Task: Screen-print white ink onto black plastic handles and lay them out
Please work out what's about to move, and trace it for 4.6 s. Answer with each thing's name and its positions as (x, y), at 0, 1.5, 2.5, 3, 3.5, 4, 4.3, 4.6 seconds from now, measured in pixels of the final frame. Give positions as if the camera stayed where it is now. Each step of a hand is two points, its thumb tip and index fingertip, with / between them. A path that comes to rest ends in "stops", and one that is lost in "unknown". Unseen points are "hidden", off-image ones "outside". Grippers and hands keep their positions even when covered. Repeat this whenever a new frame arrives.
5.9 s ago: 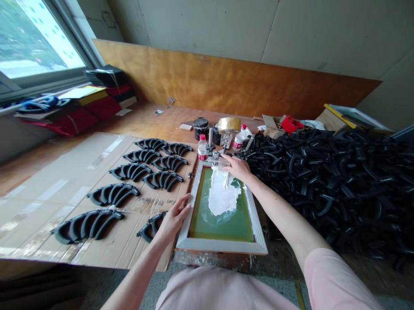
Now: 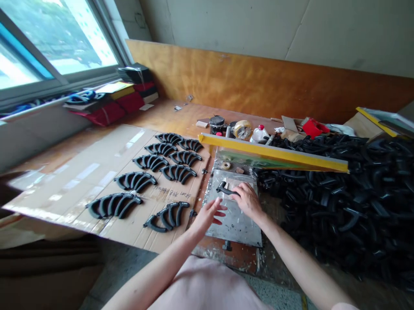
screen-printing frame with green mesh: (265, 157) (265, 157) (265, 157) (265, 157) (265, 157) (265, 157) (250, 154) (247, 174)
curved black plastic handle: (224, 189) (141, 236) (154, 191) stops
bunch of nested black handles: (168, 216) (166, 217) (172, 193) stops
left hand: (217, 196)/(222, 199) (149, 237)/(146, 244) (159, 196)/(159, 198) (157, 198)/(152, 199) unknown
right hand: (230, 196)/(230, 195) (178, 217)/(180, 215) (172, 206)/(174, 203) (185, 206)/(184, 200) (298, 223)/(291, 219) (233, 192)/(233, 193) (228, 194)/(228, 183) (240, 187)/(242, 182)

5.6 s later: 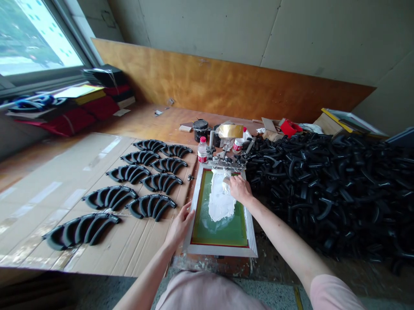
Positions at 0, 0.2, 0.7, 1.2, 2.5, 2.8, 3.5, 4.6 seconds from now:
screen-printing frame with green mesh: (221, 211) (221, 211) (221, 210) (221, 211) (235, 159) (235, 159) (241, 162) (221, 212)
small ink squeegee: (227, 181) (222, 183) (220, 194) (225, 199) hidden hidden hidden (228, 191)
curved black plastic handle: hidden hidden hidden hidden hidden (281, 231) (219, 195) hidden
right hand: (231, 184)/(229, 183) (224, 186)/(225, 184) (228, 194)/(224, 196) (227, 196)/(222, 196) (270, 224)/(266, 220) (268, 215)/(264, 202) (217, 201)/(214, 190) (227, 190)/(224, 193)

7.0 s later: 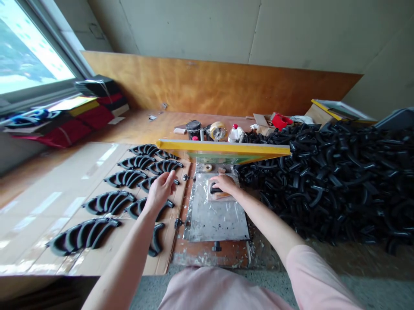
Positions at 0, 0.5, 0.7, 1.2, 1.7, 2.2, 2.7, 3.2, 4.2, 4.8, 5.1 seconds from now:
screen-printing frame with green mesh: (222, 153) (217, 196) (217, 204) (215, 204) (216, 204) (225, 154) (218, 151) (218, 151) (225, 153) (215, 204) (215, 204)
small ink squeegee: (211, 157) (211, 157) (211, 157) (214, 188) (212, 175) hidden hidden hidden hidden (215, 164) (215, 176)
curved black plastic handle: (215, 189) hidden hidden hidden hidden (216, 188) (171, 221) (133, 248) hidden (131, 248) (131, 248)
left hand: (174, 174)/(176, 181) (175, 188)/(186, 189) (187, 208)/(185, 201) (188, 209)/(189, 204) (188, 207)/(187, 202) (171, 152)/(184, 157) (174, 223)/(180, 232) (142, 246)/(138, 263) (172, 147)/(181, 162) (188, 210)/(187, 202) (188, 210)/(188, 204)
right hand: (214, 186)/(211, 181) (244, 178)/(242, 179) (230, 169)/(231, 159) (221, 190)/(219, 192) (217, 182)/(212, 176) (231, 185)/(231, 179) (226, 208)/(220, 209) (265, 198)/(260, 200) (216, 194)/(212, 185) (227, 168)/(229, 157) (216, 179)/(215, 180)

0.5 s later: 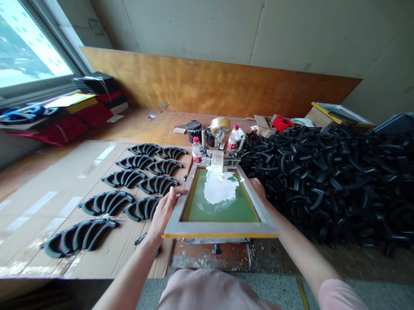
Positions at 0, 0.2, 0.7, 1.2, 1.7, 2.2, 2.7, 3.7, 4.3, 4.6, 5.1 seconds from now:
screen-printing frame with green mesh: (219, 198) (218, 206) (216, 206) (217, 206) (228, 155) (220, 152) (220, 152) (227, 155) (216, 206) stops
small ink squeegee: (217, 158) (217, 158) (218, 191) (215, 177) hidden hidden hidden hidden (216, 165) (216, 177) (217, 191)
curved black plastic handle: hidden hidden hidden hidden (217, 189) (172, 222) (131, 250) hidden (130, 250) stops
left hand: (177, 190)/(187, 191) (188, 210)/(185, 202) (189, 210)/(189, 205) (189, 209)/(188, 203) (174, 153)/(186, 158) (174, 225)/(180, 233) (140, 247)/(136, 265) (175, 148)/(183, 164) (188, 212)/(187, 204) stops
right hand: (245, 180)/(243, 180) (232, 171)/(232, 160) (222, 191)/(220, 193) (217, 184)/(213, 178) (231, 186)/(232, 180) (227, 210)/(221, 211) (265, 200)/(260, 202) (216, 195)/(213, 186) (228, 169)/(230, 158) (217, 180)/(216, 181) (221, 189)/(218, 192)

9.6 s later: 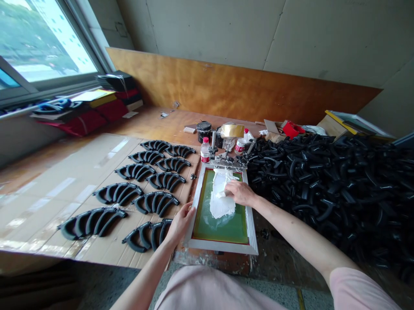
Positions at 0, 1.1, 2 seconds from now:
screen-printing frame with green mesh: (222, 208) (258, 157) (258, 157)
curved black plastic handle: hidden (187, 208) (119, 244)
left hand: (195, 208)/(195, 204) (195, 210)/(200, 216) (124, 241)/(125, 254)
right hand: (227, 193)/(225, 194) (201, 217)/(200, 217) (149, 252)/(155, 234)

